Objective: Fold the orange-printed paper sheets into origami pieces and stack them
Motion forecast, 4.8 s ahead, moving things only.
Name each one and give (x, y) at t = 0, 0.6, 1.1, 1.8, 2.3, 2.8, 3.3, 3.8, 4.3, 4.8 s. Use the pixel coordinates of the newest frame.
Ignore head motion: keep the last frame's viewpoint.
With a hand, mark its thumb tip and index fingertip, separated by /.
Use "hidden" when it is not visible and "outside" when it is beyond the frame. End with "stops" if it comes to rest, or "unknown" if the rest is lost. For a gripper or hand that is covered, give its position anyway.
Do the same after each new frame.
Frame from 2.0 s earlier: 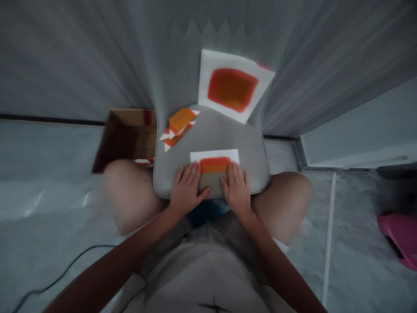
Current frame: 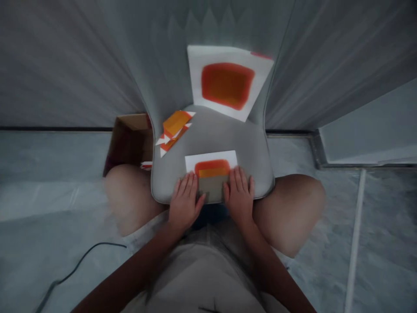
orange-printed white paper sheet: (212, 165) (205, 167) (209, 171) (217, 173) (203, 177) (213, 173) (205, 176) stops
left hand: (202, 194)/(196, 174) (201, 195)/(196, 175) (205, 199)/(208, 191) (205, 174)/(209, 166) (186, 180)/(185, 166) (214, 184)/(211, 160) (216, 185)/(211, 159) (208, 181)/(210, 163) (199, 176)/(198, 155) (206, 181)/(209, 165)
right hand: (225, 183)/(230, 167) (210, 160)/(212, 151) (218, 168)/(220, 165) (227, 166)/(214, 174) (206, 183)/(205, 177) (230, 168)/(234, 161) (220, 169)/(208, 163) (213, 174)/(209, 164) (209, 177)/(207, 166) (211, 178)/(209, 164)

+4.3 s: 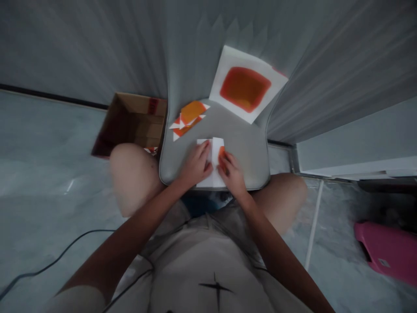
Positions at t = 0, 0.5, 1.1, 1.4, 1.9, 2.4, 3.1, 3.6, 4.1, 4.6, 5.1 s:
orange-printed white paper sheet: (214, 163) (212, 163) (210, 166) (210, 165) (211, 166) (212, 166) (213, 166) (212, 165) (211, 158) (212, 156) (212, 154)
left hand: (209, 163)/(212, 144) (216, 168)/(220, 154) (227, 158)/(230, 148) (225, 155)/(227, 143) (227, 164)/(227, 142) (222, 154)/(227, 143) (222, 155)/(228, 142) (219, 159)/(222, 155) (220, 169)/(220, 150) (219, 167)/(219, 150) (214, 155)/(217, 145)
right hand: (219, 166)/(217, 156) (219, 167)/(218, 155) (219, 166)/(217, 157) (221, 177)/(220, 164) (225, 196)/(224, 184) (221, 161)/(226, 153) (225, 182)/(233, 151) (223, 163)/(229, 153) (223, 145)/(227, 144) (233, 135)/(234, 137) (224, 164)/(225, 165)

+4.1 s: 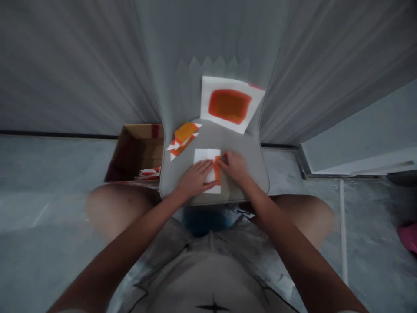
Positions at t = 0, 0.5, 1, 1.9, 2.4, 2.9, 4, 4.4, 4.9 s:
left hand: (217, 181)/(215, 163) (216, 180)/(215, 163) (209, 169)/(212, 159) (211, 178)/(213, 169) (211, 172)/(215, 166) (212, 162)/(209, 157) (204, 161)/(209, 152) stops
right hand: (218, 157)/(223, 156) (226, 147)/(228, 148) (220, 176)/(223, 177) (220, 174)/(221, 176) (216, 154)/(214, 152) (218, 152)/(215, 152) (211, 164)/(206, 161) stops

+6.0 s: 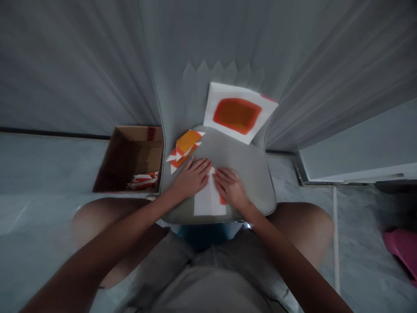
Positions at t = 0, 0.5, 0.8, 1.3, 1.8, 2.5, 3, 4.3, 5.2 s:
orange-printed white paper sheet: (210, 191) (210, 192) (211, 191) (211, 191) (212, 196) (215, 200) (213, 200) (225, 183) (218, 178)
left hand: (208, 176)/(213, 165) (208, 176)/(214, 165) (208, 176)/(214, 165) (208, 174)/(214, 164) (209, 171)/(207, 174) (213, 179)/(212, 181) (212, 178)/(208, 182) (217, 173)/(214, 175) (206, 191)/(206, 189)
right hand: (216, 182)/(210, 176) (220, 183)/(215, 176) (216, 169)/(218, 169) (213, 171)/(219, 173) (213, 178)/(219, 181) (218, 181)/(221, 186) (216, 180)/(220, 186) (220, 168)/(218, 168) (217, 197)/(216, 194)

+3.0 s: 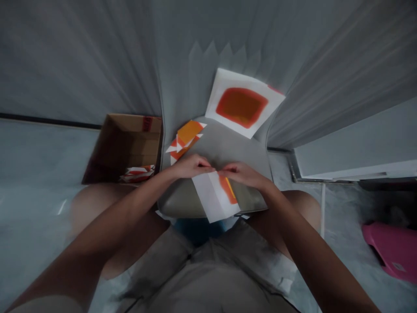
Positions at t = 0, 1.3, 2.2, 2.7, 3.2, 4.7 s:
orange-printed white paper sheet: (216, 193) (228, 176) (220, 171) stops
left hand: (215, 170)/(210, 175) (220, 165)/(217, 168) (208, 184)/(207, 182) (209, 190)/(212, 185) (211, 205)/(216, 189) (211, 204)/(215, 188)
right hand: (219, 172)/(223, 178) (223, 160)/(221, 160) (218, 190)/(217, 188) (217, 180)/(218, 181) (217, 180)/(219, 181) (222, 198)/(225, 183)

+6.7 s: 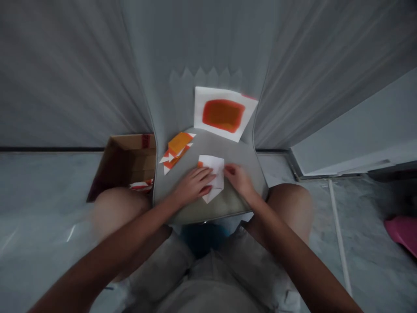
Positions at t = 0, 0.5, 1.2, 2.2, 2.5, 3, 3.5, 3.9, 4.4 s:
left hand: (211, 186)/(217, 176) (200, 166)/(197, 164) (198, 167)/(194, 167) (196, 160)/(195, 164) (199, 167)/(198, 164) (198, 163)/(200, 161) (201, 169)/(206, 167) (204, 170)/(208, 169) (204, 173)/(208, 171)
right hand: (223, 170)/(221, 167) (210, 167)/(211, 169) (208, 173)/(208, 170) (207, 172)/(205, 166) (207, 171)/(205, 166) (208, 172)/(206, 165) (210, 168)/(207, 163) (205, 160)/(206, 159) (206, 165)/(207, 163)

